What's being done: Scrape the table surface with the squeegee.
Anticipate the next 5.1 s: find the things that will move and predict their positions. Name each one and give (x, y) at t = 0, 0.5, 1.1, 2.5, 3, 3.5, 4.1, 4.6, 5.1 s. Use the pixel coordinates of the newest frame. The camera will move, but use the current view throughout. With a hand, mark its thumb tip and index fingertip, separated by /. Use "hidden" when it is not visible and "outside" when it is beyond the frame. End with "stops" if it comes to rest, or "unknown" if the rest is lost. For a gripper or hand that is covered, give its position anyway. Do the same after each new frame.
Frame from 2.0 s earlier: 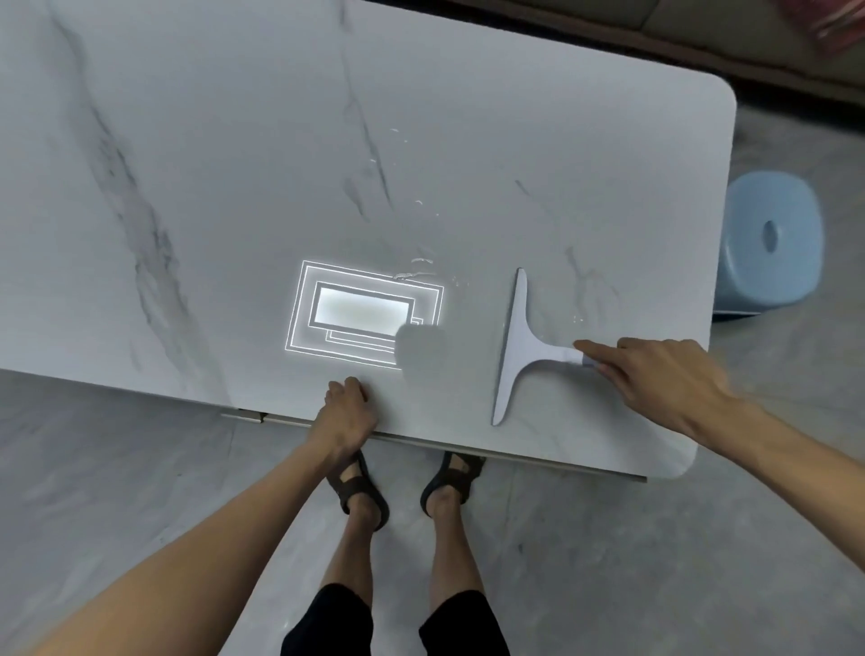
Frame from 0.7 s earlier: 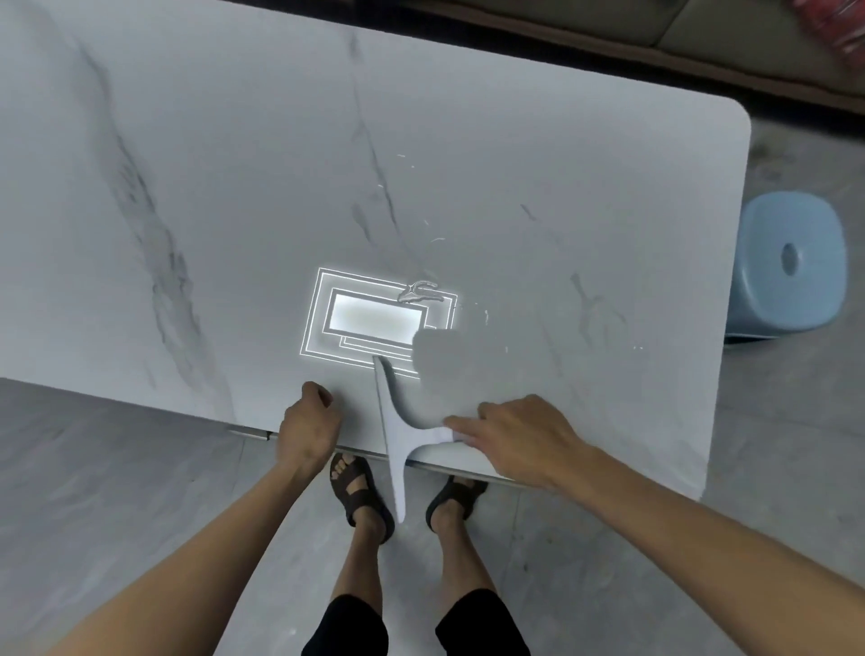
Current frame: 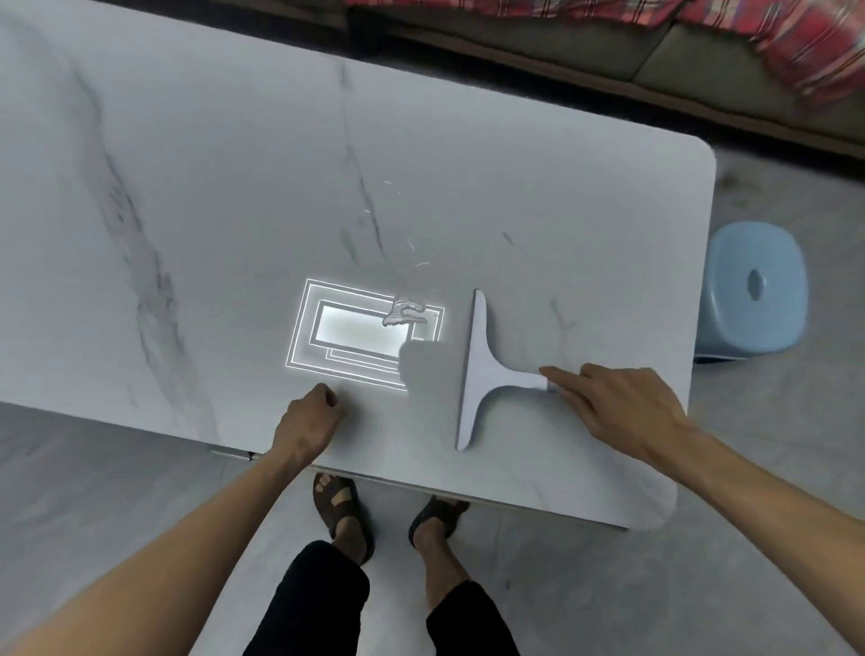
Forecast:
white squeegee: (492, 375) (373, 108) (395, 120) (533, 186) (405, 69) (429, 234) (472, 296) (278, 388) (470, 332)
left hand: (335, 400)/(333, 405) (293, 274)/(291, 284) (311, 274)/(306, 271) (365, 280)/(351, 272) (331, 306)/(334, 292) (339, 335)/(342, 324) (335, 352)/(337, 346) (247, 379)/(243, 370) (351, 376)/(360, 365)
right hand: (559, 381)/(541, 364) (399, 140)/(396, 119) (434, 149)/(424, 129) (576, 212)/(562, 190) (421, 106)/(414, 97) (491, 264)/(466, 235) (532, 321)/(517, 295) (333, 374)/(312, 364) (532, 350)/(515, 330)

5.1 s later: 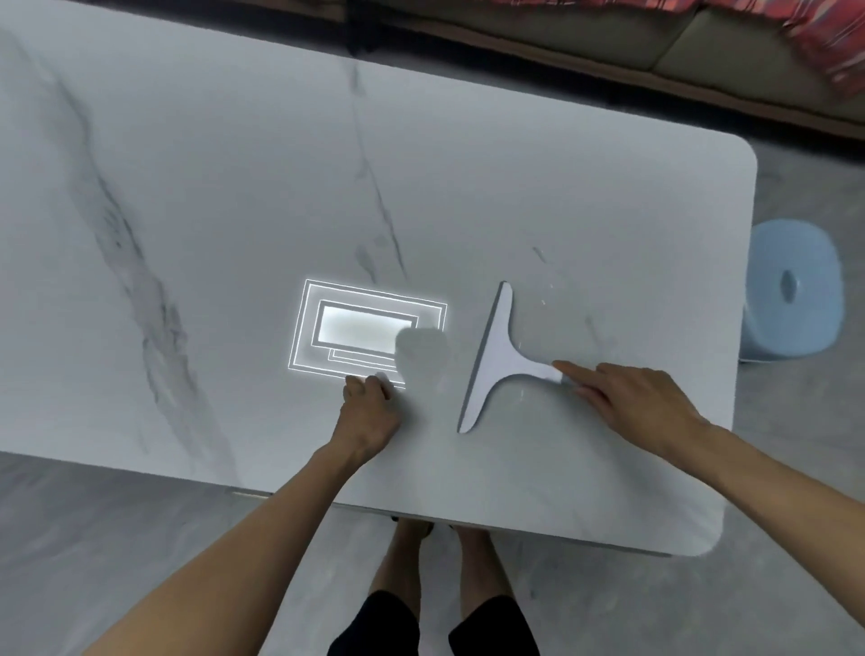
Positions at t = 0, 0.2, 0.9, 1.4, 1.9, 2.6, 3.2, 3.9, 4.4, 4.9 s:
white squeegee: (507, 363) (569, 377) (262, 458) (476, 336) (582, 438) (631, 463) (489, 502) (685, 425) (440, 493) (660, 399)
left hand: (379, 413)/(387, 399) (394, 414)/(401, 405) (224, 452)/(220, 449) (379, 415)/(382, 417) (456, 465)/(456, 452) (504, 506)/(501, 490) (436, 486)/(431, 479) (504, 461)/(493, 453) (403, 507)/(393, 494) (506, 438)/(498, 439)
right hand: (578, 383)/(557, 359) (642, 407)/(621, 378) (322, 430)/(299, 426) (547, 358)/(527, 337) (651, 473)/(621, 444) (710, 484)/(682, 460) (546, 493)/(516, 474) (751, 453)/(718, 425) (494, 469)/(462, 461) (731, 412)/(701, 387)

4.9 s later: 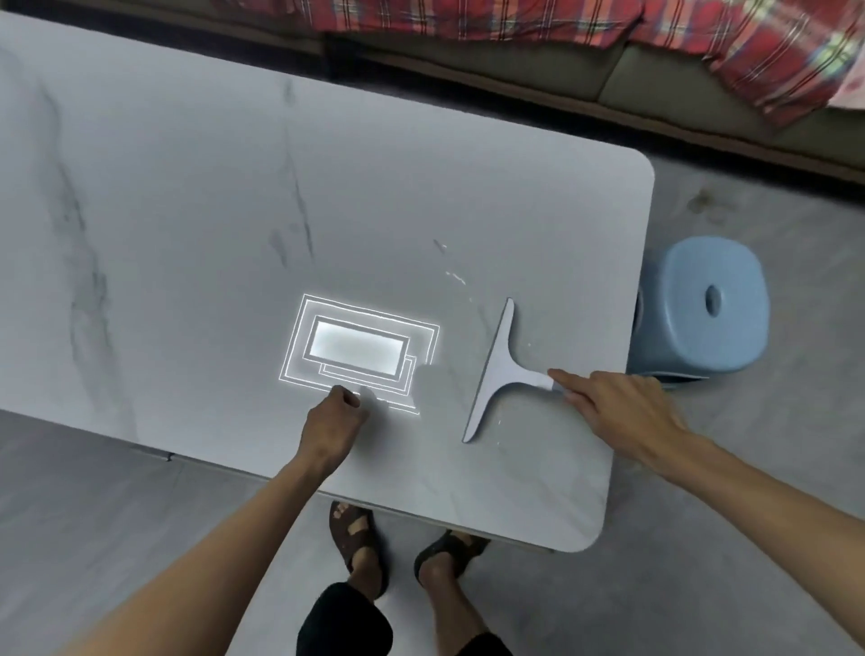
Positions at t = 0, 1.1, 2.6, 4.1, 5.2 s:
white squeegee: (507, 372) (496, 185) (634, 159) (616, 272) (546, 369)
left hand: (363, 401)/(360, 404) (397, 292)/(392, 289) (434, 313)/(429, 304) (426, 404)/(422, 389) (405, 419)/(409, 403)
right hand: (564, 384)/(547, 363) (535, 230)/(526, 197) (632, 197)/(639, 184) (642, 315)/(629, 303) (594, 417)/(577, 370)

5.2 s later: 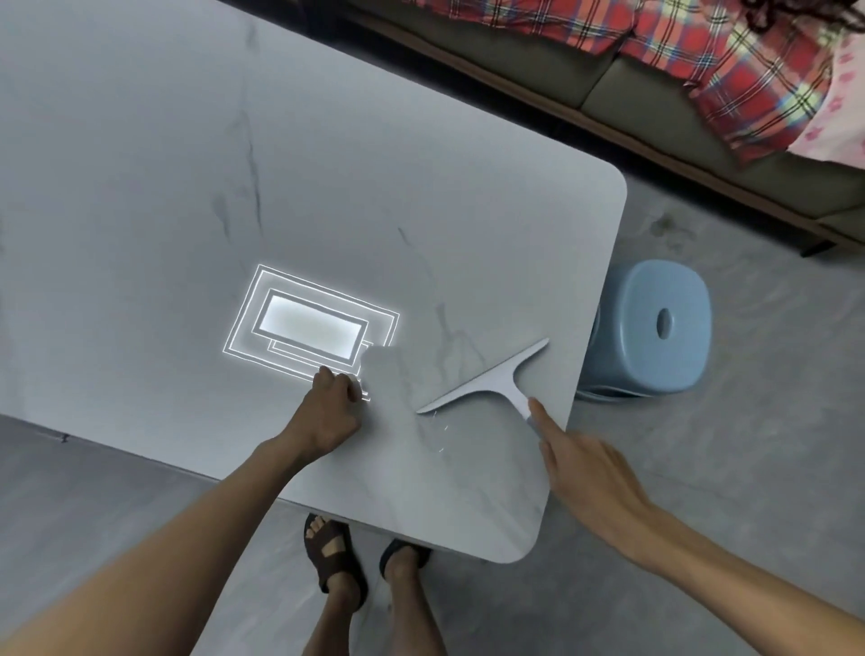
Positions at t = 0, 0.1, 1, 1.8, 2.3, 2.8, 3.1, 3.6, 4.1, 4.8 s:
white squeegee: (501, 381) (503, 355) (476, 435) (434, 494) (555, 524) (612, 510) (640, 327) (611, 249) (575, 401) (571, 497)
left hand: (346, 420)/(353, 402) (340, 427)/(348, 412) (297, 472)/(313, 461) (359, 520)/(369, 507) (405, 530)/(410, 511) (437, 504)/(446, 489) (431, 466)/(432, 450) (435, 467)/(426, 439) (445, 467)/(431, 433) (392, 481)/(398, 472)
right hand: (543, 436)/(532, 386) (542, 410)/(533, 365) (512, 525)/(509, 471) (504, 521)/(489, 485) (625, 562)/(610, 527) (699, 561)/(683, 527) (675, 371)/(661, 368) (617, 293)/(611, 268) (606, 471)/(606, 429) (628, 556)/(602, 510)

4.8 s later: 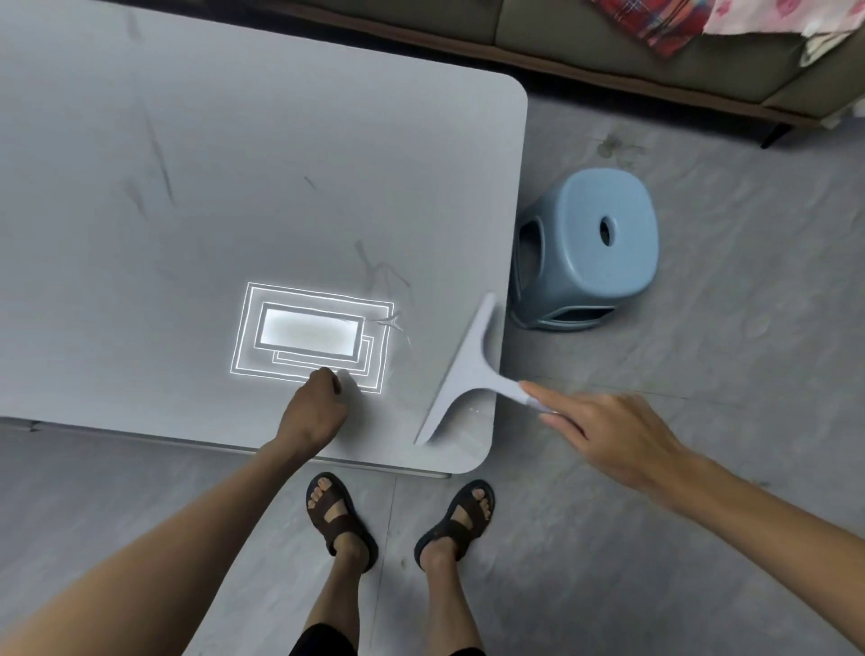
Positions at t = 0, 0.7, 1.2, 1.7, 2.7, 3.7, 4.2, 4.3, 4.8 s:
white squeegee: (476, 372) (374, 350) (511, 375) (225, 402) (502, 418) (257, 472) (181, 365) (242, 358) (477, 362)
left hand: (324, 402)/(329, 394) (308, 411)/(313, 404) (343, 421)/(348, 412) (218, 411)/(208, 415) (387, 467)/(391, 456) (215, 454)/(206, 445) (182, 425)/(174, 413) (204, 420)/(198, 405) (298, 429)/(301, 411)
right hand: (533, 412)/(508, 378) (431, 360)/(410, 339) (568, 413)/(544, 381) (282, 396)/(258, 384) (576, 448)/(549, 419) (317, 454)/(296, 438) (251, 366)/(244, 356) (306, 368)/(292, 351) (539, 414)/(533, 386)

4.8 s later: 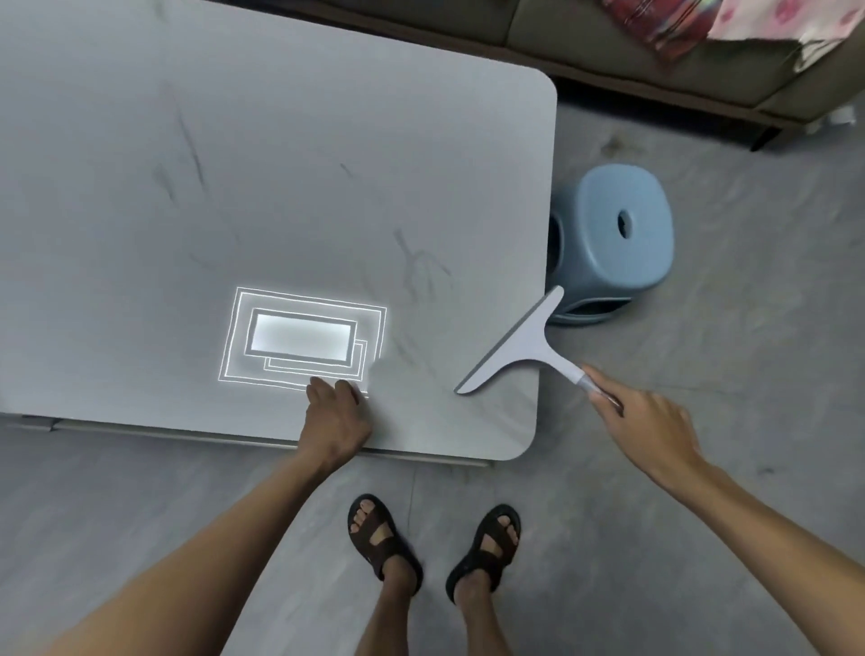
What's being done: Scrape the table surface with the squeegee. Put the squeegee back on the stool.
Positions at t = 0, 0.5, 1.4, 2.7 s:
white squeegee: (530, 345) (360, 457) (654, 333) (655, 195)
left hand: (349, 418)/(349, 400) (307, 436)/(306, 426) (561, 409)/(553, 403) (646, 302)/(638, 299)
right hand: (598, 393)/(588, 367) (425, 458)/(402, 435) (731, 351)/(709, 333) (642, 246)/(642, 248)

